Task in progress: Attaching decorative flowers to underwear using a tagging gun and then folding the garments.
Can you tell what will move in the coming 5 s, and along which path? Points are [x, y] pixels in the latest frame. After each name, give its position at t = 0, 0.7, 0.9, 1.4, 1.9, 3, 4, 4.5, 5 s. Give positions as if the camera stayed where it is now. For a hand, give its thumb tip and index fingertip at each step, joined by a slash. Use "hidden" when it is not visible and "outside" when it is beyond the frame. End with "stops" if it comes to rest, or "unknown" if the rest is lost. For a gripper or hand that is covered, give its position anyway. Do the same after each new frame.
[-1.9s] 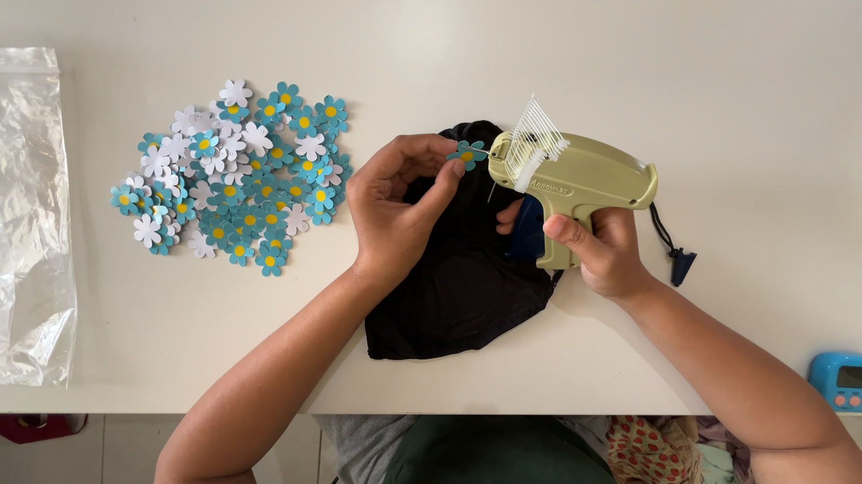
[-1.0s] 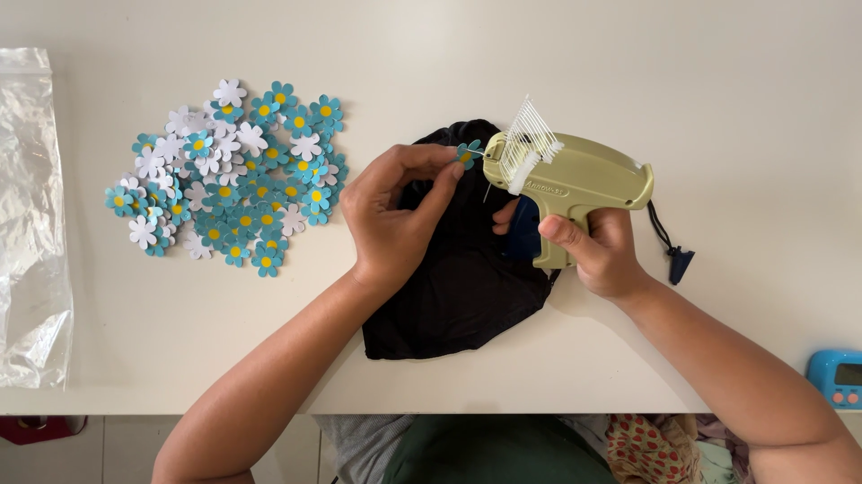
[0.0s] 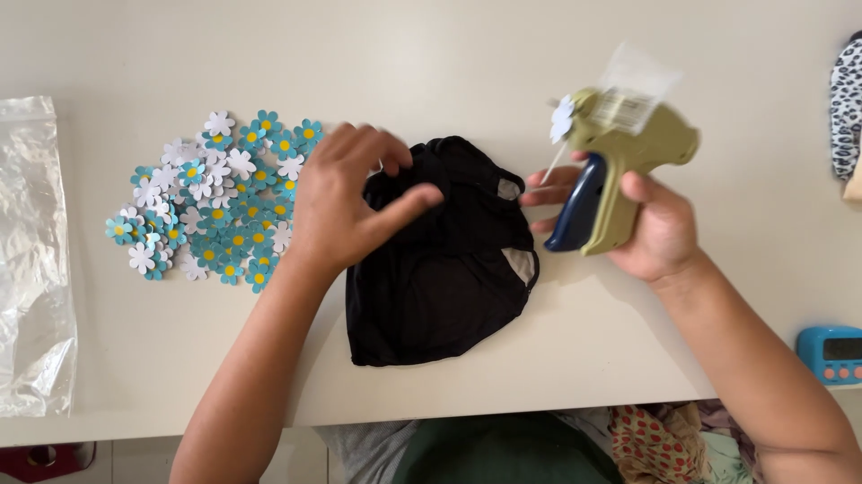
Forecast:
olive green tagging gun: [620, 151] [632, 146] [628, 150] [595, 186] [553, 213] [567, 200] [565, 198] [551, 214] [555, 232]
blue paper flower: [562, 120] [553, 144] [552, 148] [524, 180] [473, 227] [485, 210] [480, 203] [467, 192] [474, 214]
black underwear: [438, 262] [455, 223] [453, 226] [441, 269] [428, 285] [444, 276] [443, 279] [453, 275] [451, 271]
left hand: [436, 186]/[404, 165] [351, 133]/[361, 86] [405, 180]/[386, 92] [463, 247]/[479, 195] [467, 259]/[471, 235] [449, 217]/[453, 196] [461, 221]/[459, 201] [443, 191]/[438, 180] [459, 219]/[454, 214]
right hand: [620, 181]/[566, 161] [639, 175]/[574, 137] [635, 184]/[578, 153] [601, 224]/[536, 194] [560, 244]/[509, 207] [569, 242]/[533, 206] [560, 240]/[527, 203] [548, 248]/[530, 217] [551, 264]/[517, 231]

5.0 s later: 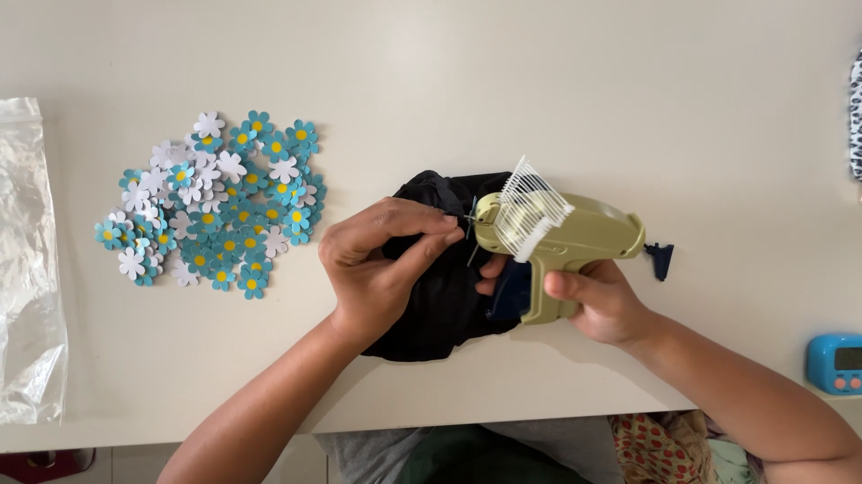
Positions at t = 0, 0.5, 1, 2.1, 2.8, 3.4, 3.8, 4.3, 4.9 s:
olive green tagging gun: [558, 239] [555, 236] [549, 232] [555, 251] [549, 211] [635, 184] [636, 129] [639, 130] [687, 155]
blue paper flower: [473, 219] [479, 225] [474, 214] hidden [452, 191] [405, 163] [392, 169] [397, 189] [496, 289]
black underwear: [444, 285] [434, 284] [432, 284] [436, 295] [427, 287] [440, 267] [449, 260] [446, 265] [431, 316]
left hand: [455, 227]/[450, 222] [465, 238]/[454, 219] [468, 228]/[459, 218] [481, 255]/[470, 232] [454, 197]/[446, 175] [393, 151]/[398, 156] [347, 141]/[391, 152] [395, 167]/[399, 155] [367, 248]/[464, 144]
right hand: [553, 272]/[518, 237] [558, 276]/[503, 256] [535, 275]/[495, 247] [536, 298]/[513, 291] [548, 257]/[498, 239] [643, 220]/[581, 174] [642, 168]/[665, 108] [637, 175]/[670, 99] [506, 254]/[473, 188]

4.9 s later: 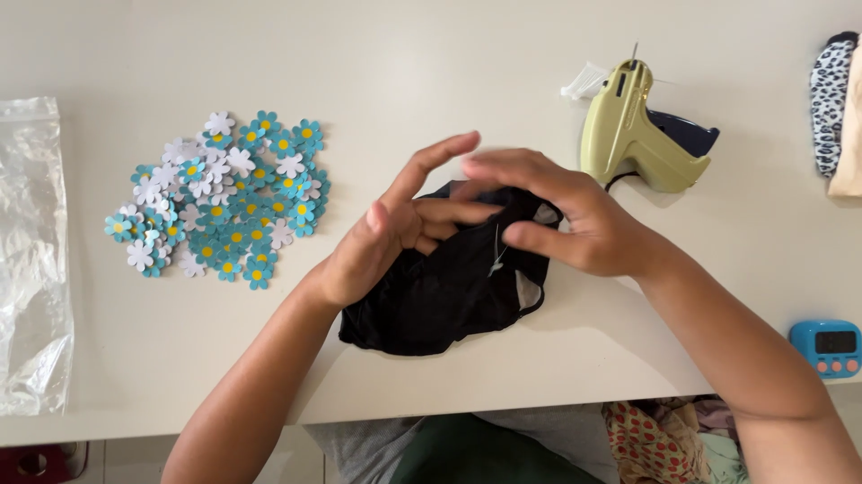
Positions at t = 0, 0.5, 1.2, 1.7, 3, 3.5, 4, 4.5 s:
blue paper flower: [496, 268] [646, 174] [672, 162] hidden hidden [637, 217] [637, 217] hidden
black underwear: [438, 285] [487, 251] [488, 215] [485, 167] [474, 175] [478, 252] [485, 253] [477, 295]
left hand: [384, 214]/[465, 136] [452, 255]/[449, 239] [404, 218]/[378, 229] [292, 179]/[282, 190] [312, 148]/[311, 142] [401, 226]/[404, 213] [468, 248]/[455, 232] [490, 285]/[500, 193]
right hand: [504, 235]/[474, 174] [636, 126]/[615, 119] [696, 108]/[683, 114] [751, 61]/[716, 53] [634, 99]/[621, 68] [642, 188]/[610, 169] [522, 295]/[542, 209] [514, 290]/[499, 272]

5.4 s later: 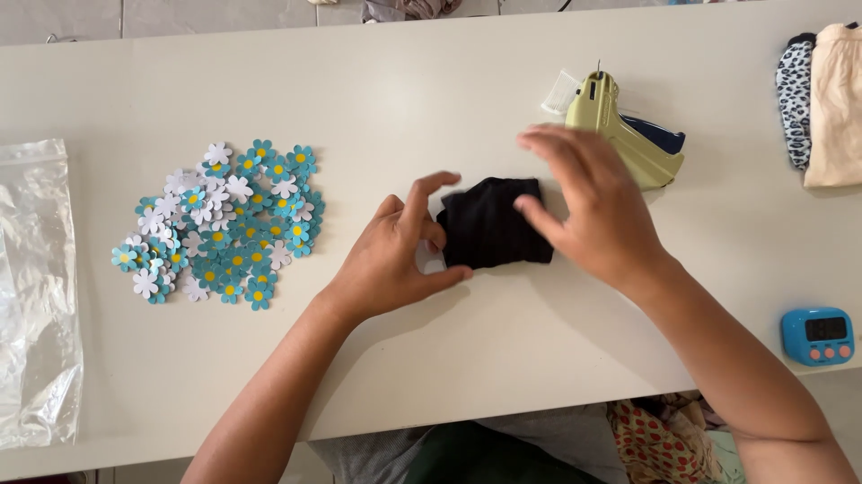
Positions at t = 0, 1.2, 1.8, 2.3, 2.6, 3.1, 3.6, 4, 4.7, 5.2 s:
black underwear: [496, 223] [790, 110] [755, 87] [782, 87] stops
strawberry print underwear: [652, 441] [652, 441] [652, 441] [652, 441] [652, 441] [641, 424] [710, 436] outside [462, 286] [455, 267]
left hand: [465, 276]/[457, 189] [437, 209]/[437, 182] [439, 214]/[439, 189] [436, 219]/[443, 195] [427, 211]/[436, 198] [420, 202]/[428, 194] [426, 208]/[435, 202] [428, 211]/[437, 201] [378, 306]/[421, 292] [400, 296]/[392, 246]
right hand: [518, 205]/[524, 152] [807, 73]/[858, 54] [764, 94]/[779, 42] unknown

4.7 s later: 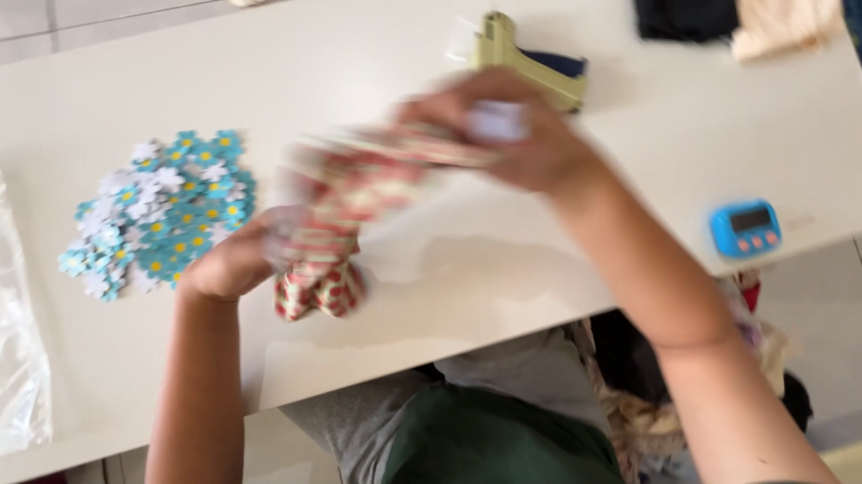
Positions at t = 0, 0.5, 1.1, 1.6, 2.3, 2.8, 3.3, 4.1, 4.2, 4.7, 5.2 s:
strawberry print underwear: [350, 208] [371, 211] [384, 232] [379, 229] [387, 213] [406, 234] [420, 240] [413, 246] [411, 245] [400, 244] [400, 243]
left hand: [295, 251]/[348, 241] [334, 252]/[322, 208] [271, 153]/[269, 144] [275, 185]/[266, 135] [298, 183]/[311, 180] [307, 193]/[313, 186] [302, 202]/[303, 203] [438, 176]/[434, 169] [436, 173]/[434, 168] [430, 179]/[430, 180] [430, 179]/[431, 181]
right hand: [464, 138]/[457, 111] [468, 149]/[454, 153] [482, 242]/[464, 255] [483, 173]/[452, 157] [444, 310]/[413, 312] [500, 140]/[488, 144] [526, 132]/[521, 134] [453, 163]/[448, 158] [454, 168]/[447, 164] [445, 172]/[439, 170] [442, 172]/[441, 176]

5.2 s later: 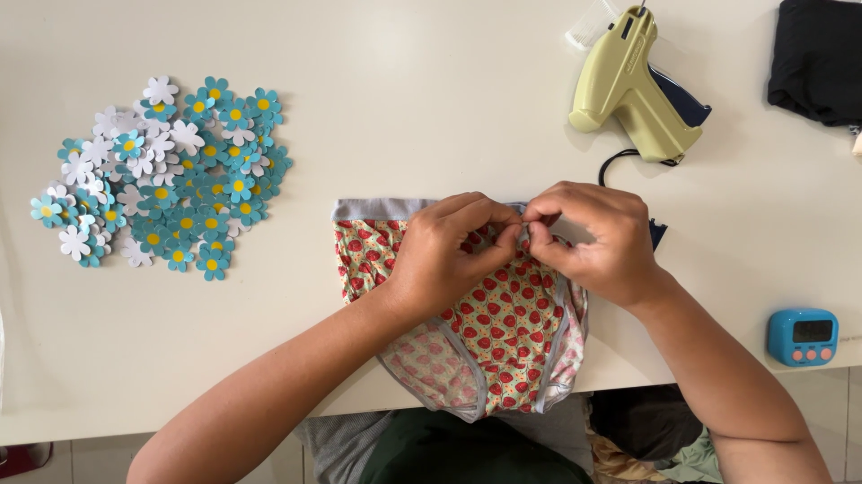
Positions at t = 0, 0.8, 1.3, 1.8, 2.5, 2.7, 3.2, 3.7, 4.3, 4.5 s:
strawberry print underwear: [482, 313] [491, 303] [494, 301] [491, 300] [490, 314] [492, 310] [489, 305] [491, 277] [497, 264] [497, 264]
left hand: [516, 224]/[514, 225] [523, 233]/[512, 223] [529, 232]/[508, 223] [513, 211]/[500, 220] [517, 229]/[523, 220] [516, 223]/[519, 219] [516, 225]/[513, 219] [497, 199]/[495, 185] [481, 178]/[476, 178] [468, 167]/[462, 178]
right hand: [530, 218]/[527, 222] [625, 184]/[614, 178] [632, 161]/[631, 191] [619, 158]/[617, 176] [628, 228]/[624, 223] [628, 197]/[629, 177] [631, 166]/[624, 176] [633, 119]/[617, 137] [658, 109]/[643, 139] [652, 117]/[636, 142]

